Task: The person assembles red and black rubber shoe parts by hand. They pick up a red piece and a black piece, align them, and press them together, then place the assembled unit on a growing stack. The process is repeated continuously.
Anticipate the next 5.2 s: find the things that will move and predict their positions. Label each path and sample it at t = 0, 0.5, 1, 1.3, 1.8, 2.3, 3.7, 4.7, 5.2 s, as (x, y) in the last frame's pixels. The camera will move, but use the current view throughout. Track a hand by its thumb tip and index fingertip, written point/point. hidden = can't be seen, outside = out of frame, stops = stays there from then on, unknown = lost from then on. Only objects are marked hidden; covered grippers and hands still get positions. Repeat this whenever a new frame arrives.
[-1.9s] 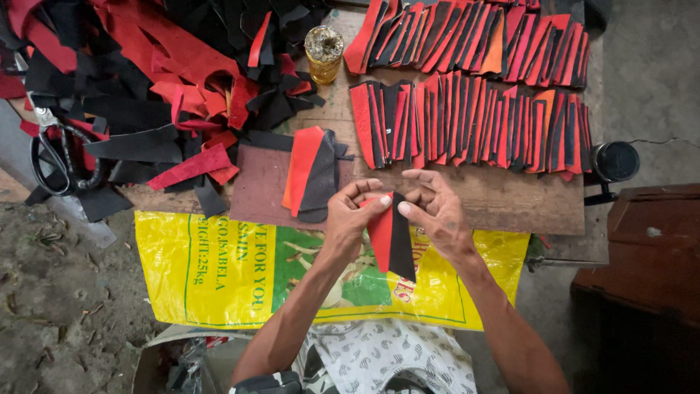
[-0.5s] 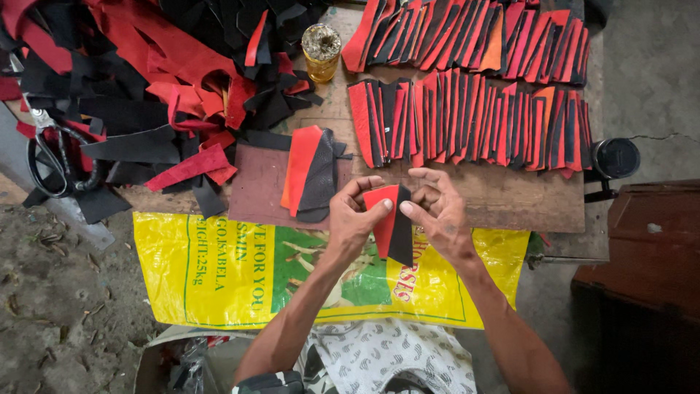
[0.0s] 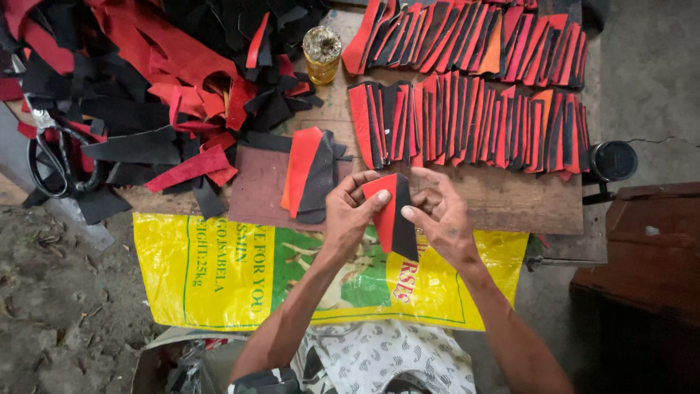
joined red and black rubber piece: (392, 213) (389, 214) (387, 214) (385, 212) (386, 212) (324, 169) (313, 171) stops
left hand: (383, 194)/(377, 175) (389, 206)/(382, 185) (390, 201)/(379, 181) (383, 200)/(372, 182) (388, 211)/(377, 192) (320, 169)/(303, 144) (377, 149)/(385, 142) (356, 103)/(371, 71) (359, 147)/(361, 122)
right hand: (405, 210)/(418, 170) (399, 210)/(410, 173) (401, 213)/(411, 175) (399, 209)/(412, 176) (396, 212)/(408, 179) (357, 210)/(350, 190) (404, 148)/(408, 116) (394, 165)/(398, 119) (405, 150)/(402, 127)

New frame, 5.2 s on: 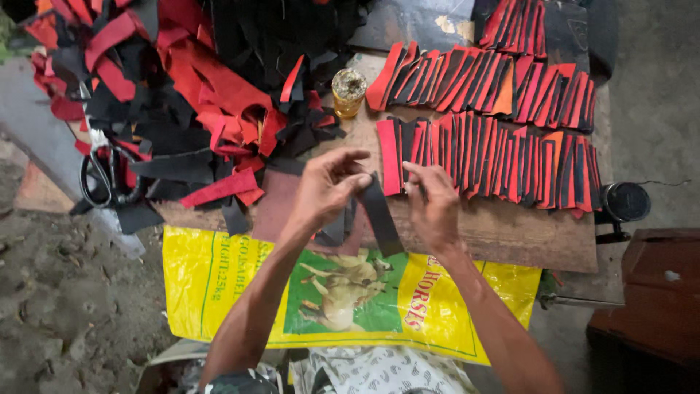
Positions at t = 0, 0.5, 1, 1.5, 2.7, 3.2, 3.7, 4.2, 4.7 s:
red rubber strip: hidden (386, 241) (378, 220) (389, 214) (395, 204) stops
black rubber strip: (380, 214) (400, 251) (559, 188) (439, 212) (419, 201) (418, 201) (418, 203) (416, 203) (418, 198)
left hand: (368, 176)/(370, 155) (379, 216)/(388, 216) (377, 212)/(366, 179) (390, 222)/(390, 201) (400, 240)/(397, 189) (396, 244)/(397, 189) (400, 242)/(397, 188) (400, 241)/(401, 195) (396, 239)/(396, 191)
right hand: (409, 181)/(407, 161) (397, 219)/(404, 207) (527, 220)/(537, 197) (437, 234)/(446, 202) (417, 242)/(422, 195) (416, 240)/(423, 192) (415, 241)/(421, 193) (416, 240)/(416, 202) (412, 246)/(416, 202)

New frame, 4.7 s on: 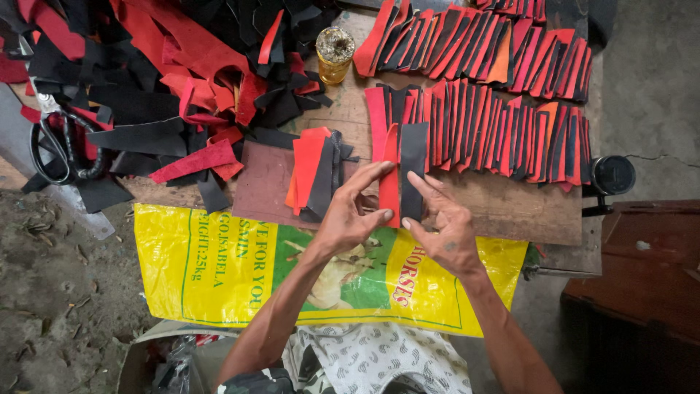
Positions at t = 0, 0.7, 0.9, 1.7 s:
right hand: (406, 223)/(412, 176) (406, 219)/(410, 181) (408, 216)/(415, 179) (414, 203)/(413, 178)

